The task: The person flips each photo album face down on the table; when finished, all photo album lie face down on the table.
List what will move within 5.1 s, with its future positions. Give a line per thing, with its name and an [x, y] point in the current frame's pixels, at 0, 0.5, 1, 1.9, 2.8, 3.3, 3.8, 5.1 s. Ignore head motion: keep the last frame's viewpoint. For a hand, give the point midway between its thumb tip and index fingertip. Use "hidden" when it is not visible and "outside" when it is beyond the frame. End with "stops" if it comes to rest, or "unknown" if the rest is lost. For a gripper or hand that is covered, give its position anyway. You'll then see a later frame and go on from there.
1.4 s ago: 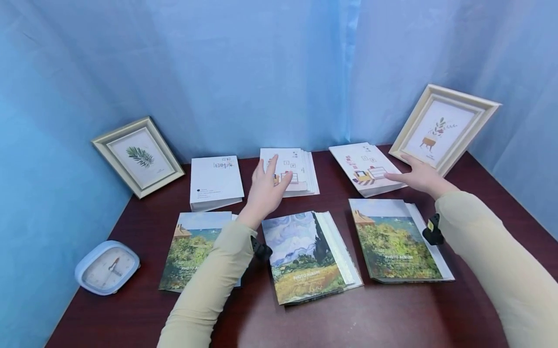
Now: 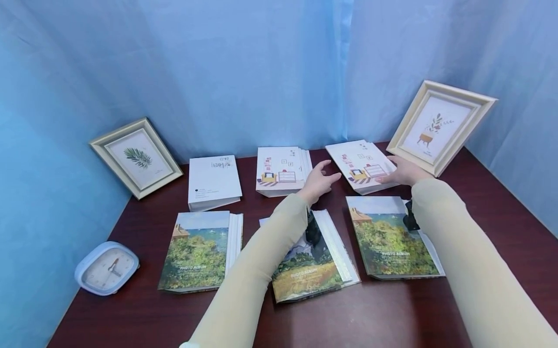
white photo album with cake drawing and pink spine: [364, 166] [361, 167] [352, 168] [348, 167] [343, 166] [336, 163] [332, 161] [338, 159]
left hand: [338, 167] [344, 168] [340, 168] [336, 166] [330, 162] [328, 157] [332, 149] [341, 143]
right hand: [384, 169] [383, 171] [373, 174] [369, 173] [359, 174] [351, 173] [344, 170] [350, 152]

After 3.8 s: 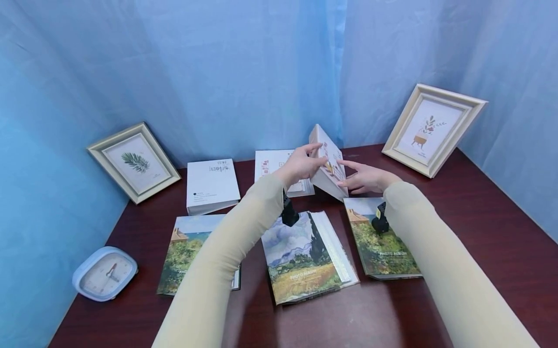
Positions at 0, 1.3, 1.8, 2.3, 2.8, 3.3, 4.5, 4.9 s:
white photo album with cake drawing and pink spine: [329, 162] [335, 160] [336, 161] [341, 162] [344, 161] [347, 160] [354, 160] [355, 161]
left hand: [329, 151] [337, 145] [337, 152] [341, 157] [343, 162] [345, 161] [357, 166] [361, 173]
right hand: [341, 172] [347, 153] [349, 145] [352, 148] [356, 150] [358, 150] [365, 154] [369, 159]

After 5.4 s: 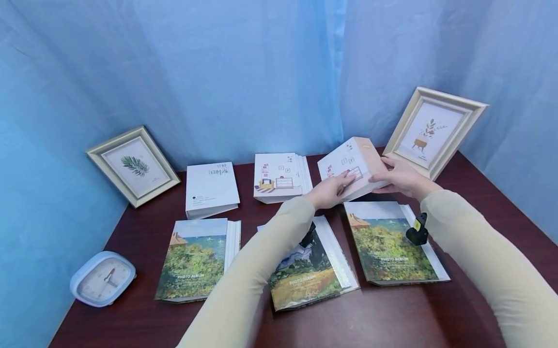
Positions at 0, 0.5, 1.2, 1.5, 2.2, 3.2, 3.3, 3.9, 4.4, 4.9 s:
left hand: [356, 185] [351, 185] [352, 185] [351, 185] [347, 183] [318, 177] [312, 177] [286, 175] [273, 176] [270, 180]
right hand: [377, 168] [378, 171] [386, 176] [387, 177] [384, 172] [351, 173] [347, 173] [328, 174] [316, 175] [308, 180]

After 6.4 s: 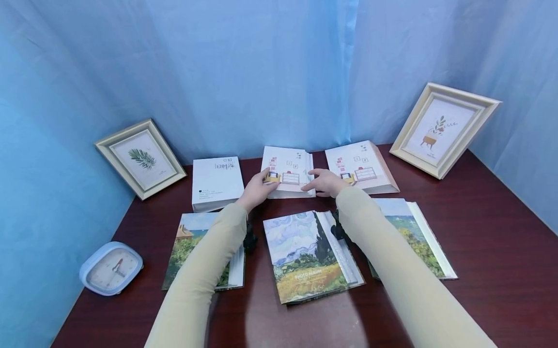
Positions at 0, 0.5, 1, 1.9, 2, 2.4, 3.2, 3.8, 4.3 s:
white photo album with cake drawing and pink spine: [287, 172] [288, 171] [289, 169] [282, 167] [281, 166] [280, 164] [288, 161] [295, 161] [296, 162]
left hand: [278, 174] [279, 173] [277, 170] [273, 165] [272, 164] [276, 161] [293, 159] [295, 164] [297, 165]
right hand: [310, 181] [310, 180] [310, 180] [300, 180] [298, 180] [293, 180] [298, 160] [308, 146] [309, 148]

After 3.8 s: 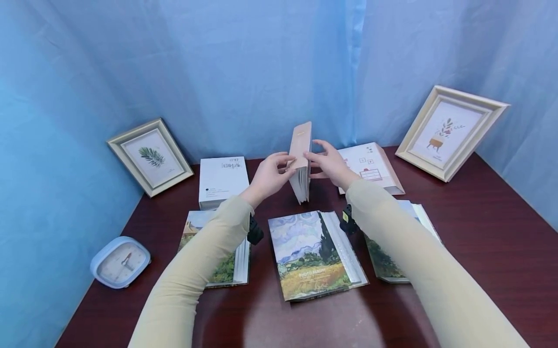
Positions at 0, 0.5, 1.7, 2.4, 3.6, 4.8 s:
white photo album with cake drawing and pink spine: [301, 161] [302, 162] [307, 162] [302, 164] [295, 166] [296, 172]
left hand: [301, 164] [302, 165] [306, 169] [302, 170] [308, 176] [310, 186]
right hand: [313, 147] [315, 149] [319, 155] [316, 158] [321, 166] [327, 177]

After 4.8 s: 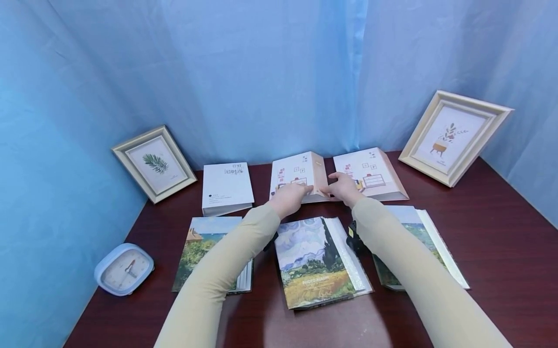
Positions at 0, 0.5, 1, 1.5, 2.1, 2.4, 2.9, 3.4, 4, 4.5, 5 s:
left hand: [313, 191] [316, 195] [313, 191] [286, 185] [251, 182] [236, 185] [218, 190] [220, 197] [219, 194] [227, 196] [229, 195]
right hand: [330, 182] [331, 183] [326, 180] [317, 179] [305, 183] [296, 187] [275, 196] [268, 196] [256, 195] [253, 195] [265, 194]

